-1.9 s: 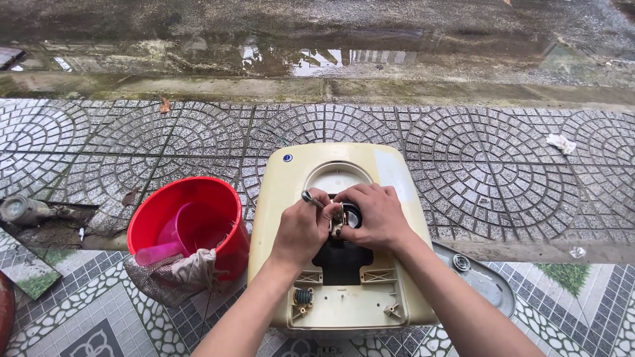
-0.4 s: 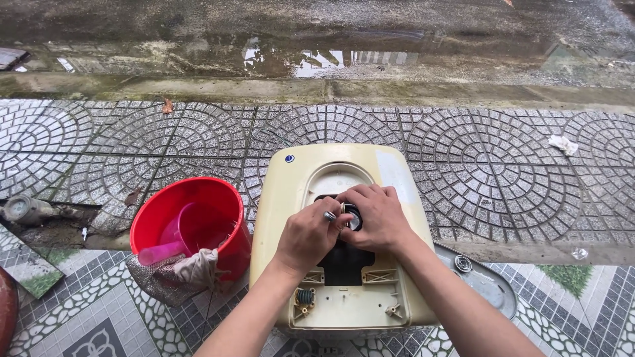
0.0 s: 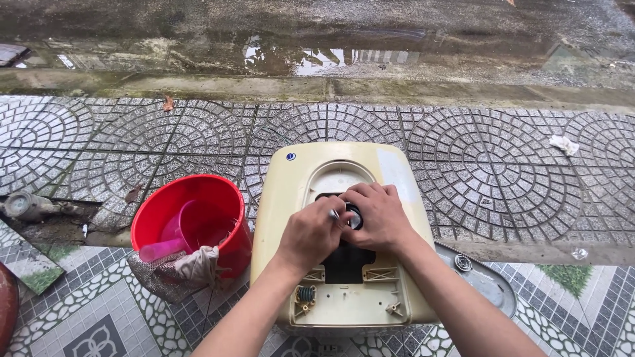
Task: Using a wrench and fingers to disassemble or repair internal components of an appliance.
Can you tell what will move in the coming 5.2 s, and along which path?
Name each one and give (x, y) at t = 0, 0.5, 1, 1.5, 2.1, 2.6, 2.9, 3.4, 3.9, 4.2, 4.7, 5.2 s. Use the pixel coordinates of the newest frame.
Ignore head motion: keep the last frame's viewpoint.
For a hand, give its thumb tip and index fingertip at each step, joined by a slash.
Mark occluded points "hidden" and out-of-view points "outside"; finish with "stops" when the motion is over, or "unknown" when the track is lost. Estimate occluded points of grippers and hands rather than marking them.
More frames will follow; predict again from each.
silver combination wrench: (335, 215) (320, 203) (308, 201) (328, 210) (336, 213) (323, 203) (322, 200) (314, 200) (339, 215) (327, 205) (319, 199) (321, 199)
left hand: (352, 213)/(341, 216) (343, 205)/(331, 210) (333, 199)/(321, 203) (350, 211)/(333, 212) (350, 210)/(339, 214) (341, 205)/(333, 209) (342, 205)/(335, 205) (338, 205)/(326, 206) (350, 212)/(341, 214) (343, 206)/(337, 205) (338, 201)/(333, 200) (338, 201)/(331, 199)

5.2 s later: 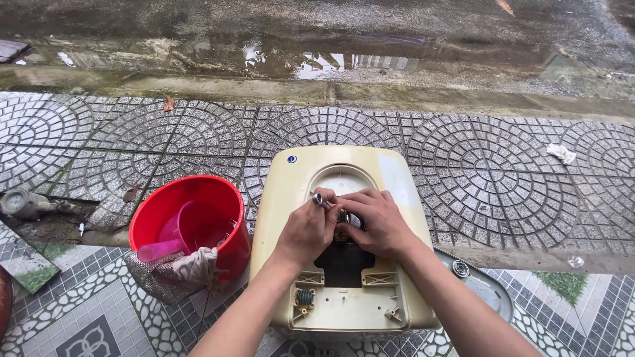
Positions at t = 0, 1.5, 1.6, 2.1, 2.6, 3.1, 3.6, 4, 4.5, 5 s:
silver combination wrench: (322, 202) (298, 193) (300, 195) (331, 209) (336, 197) (324, 196) (339, 204) (347, 205) (352, 204) (356, 200)
left hand: (339, 204)/(332, 203) (307, 186)/(303, 191) (311, 187)/(306, 193) (347, 211)/(336, 209) (349, 203)/(343, 202) (344, 196)/(329, 185) (347, 204)/(340, 203) (352, 203)/(346, 201) (354, 204)/(353, 200) (352, 228)/(342, 186)
right hand: (342, 225)/(334, 208) (342, 223)/(343, 212) (343, 222)/(342, 210) (342, 224)/(337, 211) (340, 216)/(349, 216) (341, 220)/(346, 216) (345, 222)/(350, 221) (347, 219)/(354, 223) (346, 217)/(352, 219) (341, 207)/(338, 203)

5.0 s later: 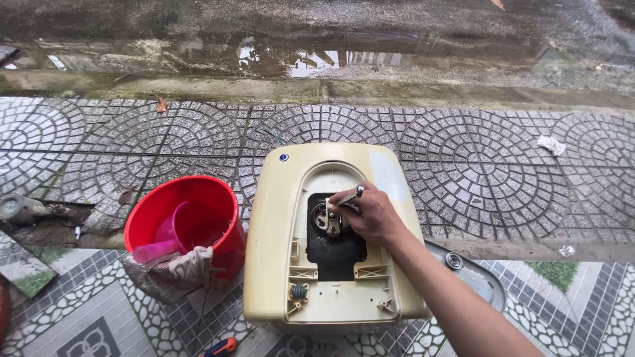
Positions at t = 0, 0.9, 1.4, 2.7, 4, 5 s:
silver combination wrench: (347, 198) (361, 198) (368, 203) (318, 190) (291, 199) (302, 206)
left hand: (342, 226)/(331, 186) (297, 350)/(298, 326) (344, 335)/(344, 309) (338, 198)/(325, 196) (311, 190)/(301, 197) (322, 201)/(311, 205)
right hand: (333, 206)/(330, 202) (334, 208)/(338, 203) (335, 207)/(336, 199) (345, 213)/(338, 201) (344, 220)/(336, 201) (341, 220)/(335, 208)

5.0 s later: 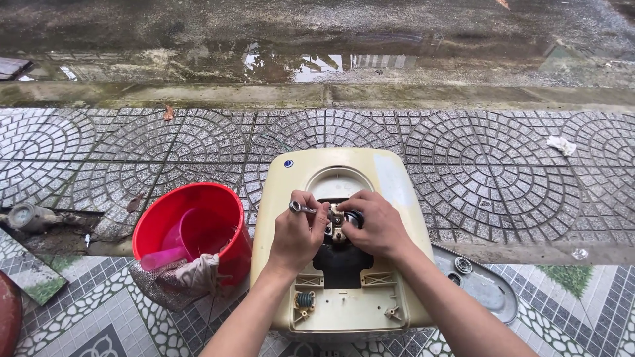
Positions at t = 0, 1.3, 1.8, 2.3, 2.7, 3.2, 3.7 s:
silver combination wrench: (306, 209) (322, 207) (321, 207) (319, 210) stops
left hand: (325, 204)/(314, 208) (337, 212)/(329, 211) (336, 212)/(332, 209) (336, 215)/(330, 214) (340, 215)/(331, 213) stops

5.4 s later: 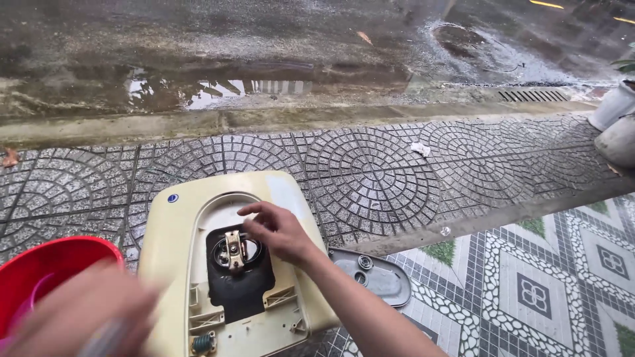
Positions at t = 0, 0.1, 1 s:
left hand: (132, 308)/(134, 312) (209, 233)/(220, 215) (231, 246)/(208, 228)
right hand: (245, 227)/(239, 218) (254, 228)/(235, 217) (357, 228)/(357, 227)

